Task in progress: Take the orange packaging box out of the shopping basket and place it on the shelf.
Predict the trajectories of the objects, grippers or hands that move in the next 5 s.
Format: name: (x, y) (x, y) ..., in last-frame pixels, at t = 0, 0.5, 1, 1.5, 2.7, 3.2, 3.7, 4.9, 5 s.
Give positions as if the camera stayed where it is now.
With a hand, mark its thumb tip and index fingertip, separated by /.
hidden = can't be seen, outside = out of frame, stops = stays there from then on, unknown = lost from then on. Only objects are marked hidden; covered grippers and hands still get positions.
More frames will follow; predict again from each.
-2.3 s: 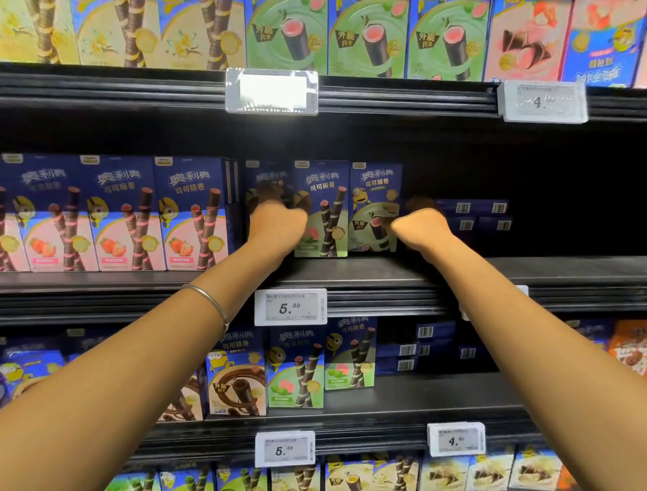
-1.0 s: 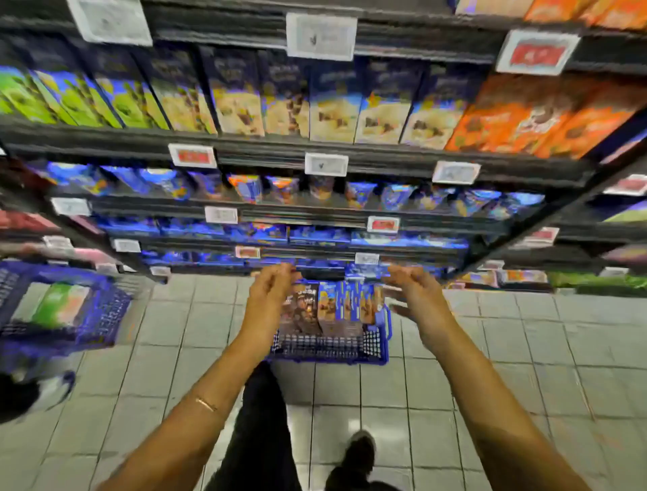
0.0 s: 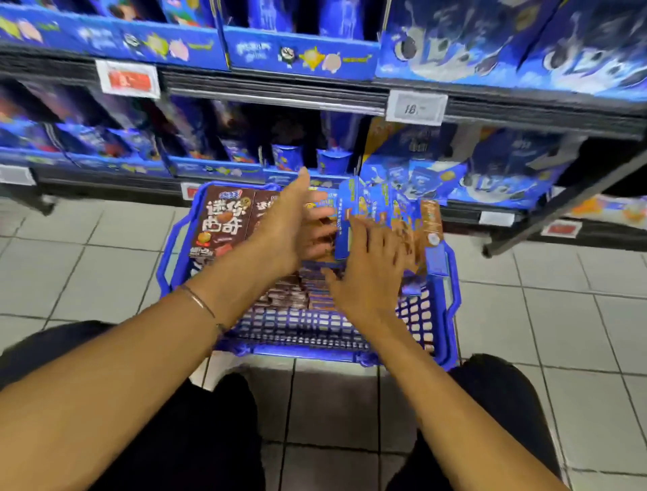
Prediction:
orange and blue Oreo box: (346, 221) (332, 205) (299, 205) (306, 210) (282, 214) (290, 222) (287, 219) (324, 262) (319, 263)
orange and blue Oreo box: (396, 231) (396, 231) (390, 226) (394, 211) (318, 205) (328, 217) (326, 213) (325, 252) (321, 253)
orange and blue Oreo box: (433, 236) (433, 236) (433, 236) (433, 236) (425, 228) (423, 233) (387, 190) (330, 176) (321, 175)
left hand: (307, 174)/(331, 202) (325, 172)/(350, 201) (292, 178)/(306, 195) (286, 172)/(312, 195) (315, 191)/(306, 193) (323, 200)/(313, 201) (321, 194)/(313, 201) (335, 176)/(319, 185) (326, 184)/(331, 192)
right hand: (324, 266)/(354, 226) (303, 273)/(318, 218) (354, 248)/(383, 225) (368, 232)/(390, 205) (418, 239)/(455, 224) (415, 248)/(443, 235) (414, 208)/(417, 202) (353, 203)/(349, 199) (358, 202)/(347, 199)

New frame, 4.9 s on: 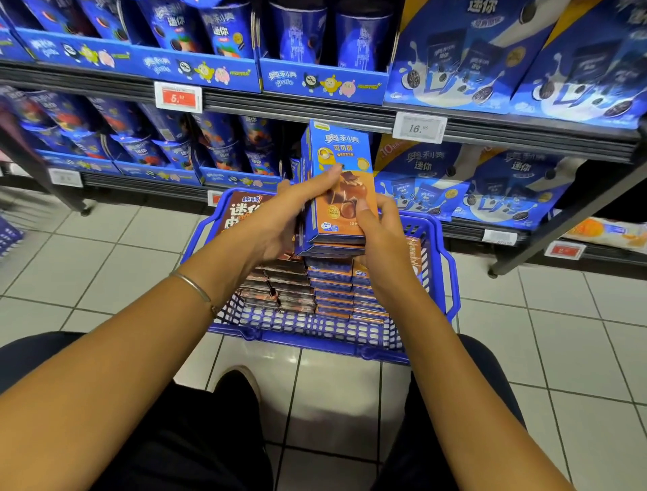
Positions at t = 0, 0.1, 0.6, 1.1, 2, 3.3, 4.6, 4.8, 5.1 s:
orange and blue Oreo box: (332, 252) (328, 252) (316, 248) (319, 251) hidden hidden hidden hidden hidden
orange and blue Oreo box: (334, 242) (330, 242) (319, 237) (321, 241) hidden hidden hidden hidden hidden
orange and blue Oreo box: (342, 182) (333, 181) (319, 172) (325, 179) (299, 164) hidden hidden hidden hidden
orange and blue Oreo box: hidden hidden (375, 246) (398, 242) (346, 139) hidden hidden hidden hidden
left hand: (345, 173)/(331, 187) (337, 181)/(341, 191) (314, 171)/(328, 186) (320, 181)/(327, 188) (308, 139)/(297, 163) unknown
right hand: (359, 199)/(357, 197) (364, 199)/(355, 198) (372, 257)/(386, 263) (400, 245)/(414, 245) (350, 162)/(352, 165) unknown

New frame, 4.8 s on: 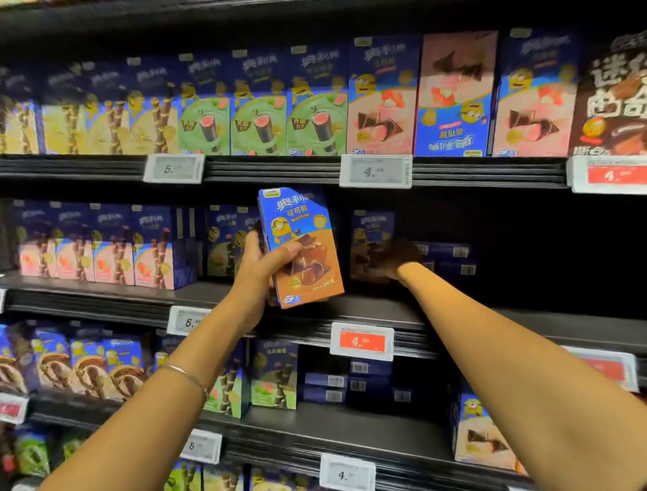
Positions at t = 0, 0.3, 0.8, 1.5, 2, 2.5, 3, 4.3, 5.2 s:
orange and blue Oreo box: hidden hidden hidden hidden hidden hidden hidden (353, 247) (376, 247)
orange and blue Oreo box: hidden hidden hidden (338, 254) (341, 250) (341, 245) (361, 242) (459, 250) (464, 244)
orange and blue Oreo box: (301, 246) (309, 243) (324, 243) (387, 247) (421, 252) (408, 247) (413, 252) hidden hidden
left hand: (298, 247)/(285, 235) (305, 244)/(289, 239) (320, 244)/(301, 240) (346, 231)/(325, 247) (336, 229)/(317, 242) (336, 225)/(317, 238) (353, 221)/(333, 234) (362, 237)/(343, 244) (384, 241)/(372, 242)
right hand: (366, 262)/(384, 253) (363, 260)/(376, 249) (375, 226)/(384, 230) (391, 256)/(392, 256) (421, 261)/(436, 256) (407, 254)/(433, 238) (395, 213)/(397, 223) (458, 252)/(465, 247) (393, 265)/(396, 260)

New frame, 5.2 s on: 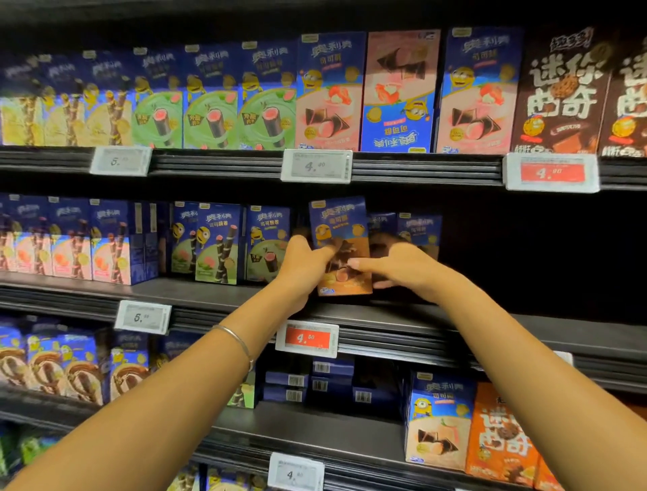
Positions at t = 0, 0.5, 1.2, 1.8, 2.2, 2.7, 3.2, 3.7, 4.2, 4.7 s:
orange and blue Oreo box: (342, 246) (346, 254) (328, 250) (327, 251) (324, 251) (329, 253) (329, 253) hidden hidden hidden
left hand: (339, 239)/(329, 240) (344, 266)/(351, 196) (323, 256)/(331, 209) (362, 243)/(346, 206) (353, 244)/(342, 206) (365, 226)/(343, 190) (234, 412)/(248, 384) outside outside outside
right hand: (346, 263)/(352, 258) (359, 279)/(372, 285) (396, 262)/(443, 241) (396, 260)/(437, 240) (393, 263)/(425, 242) (404, 235)/(412, 240) (393, 400)/(372, 384) outside outside outside

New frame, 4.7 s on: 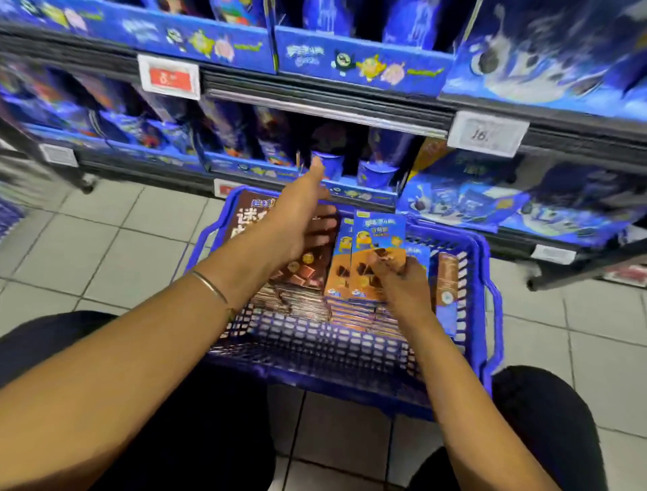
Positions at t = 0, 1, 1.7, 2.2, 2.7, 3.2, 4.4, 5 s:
orange and blue Oreo box: (376, 255) (369, 211) (353, 208) (340, 229) (355, 282) (374, 294) (367, 281) (370, 270)
orange and blue Oreo box: (340, 265) (349, 284) (422, 239) (393, 218) (360, 209) (378, 218) (371, 207) (341, 208)
orange and blue Oreo box: hidden hidden (403, 311) (403, 311) (403, 311) (406, 286) (489, 222) (408, 204)
left hand: (321, 160)/(338, 196) (378, 195)/(367, 198) (340, 166)/(356, 189) (348, 180)/(367, 205) (359, 175)/(365, 196) (376, 179)/(384, 206) (371, 172)/(375, 194) (351, 137)/(340, 183)
right hand: (372, 255)/(371, 266) (345, 257)/(363, 255) (430, 239)/(429, 242) (406, 213)/(398, 222) (413, 230)/(400, 245) (385, 303)/(418, 280) (493, 233)/(523, 214) (408, 216)/(414, 188)

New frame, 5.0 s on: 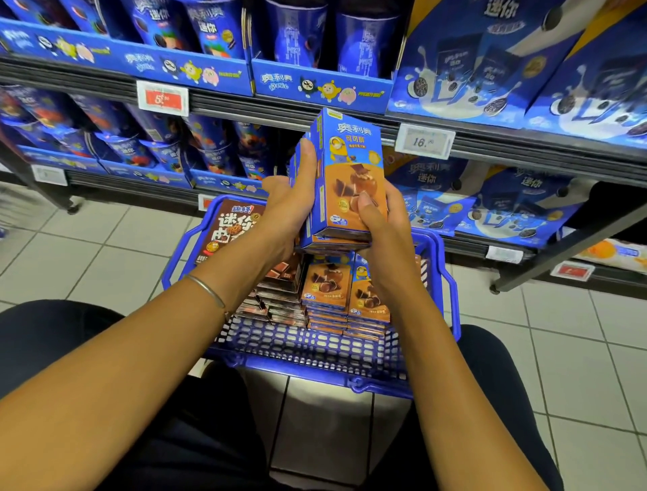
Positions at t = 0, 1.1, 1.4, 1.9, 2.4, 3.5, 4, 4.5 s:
orange and blue Oreo box: (332, 248) (325, 246) (326, 239) (322, 238) (313, 210) hidden hidden hidden
orange and blue Oreo box: (306, 197) (296, 194) (294, 185) (299, 179) (276, 151) hidden hidden hidden
orange and blue Oreo box: (351, 175) (337, 170) (332, 156) (320, 158) (285, 121) hidden hidden hidden
orange and blue Oreo box: (328, 280) (321, 274) (367, 249) (380, 147) (336, 106) hidden hidden hidden
left hand: (310, 135)/(308, 183) (337, 156)/(279, 158) (330, 147)/(309, 158) (334, 145)/(312, 157) (298, 116)/(301, 140) unknown
right hand: (358, 196)/(365, 179) (331, 279)/(346, 267) (383, 249)/(394, 242) (392, 173)/(391, 167) (347, 130)/(344, 136) unknown

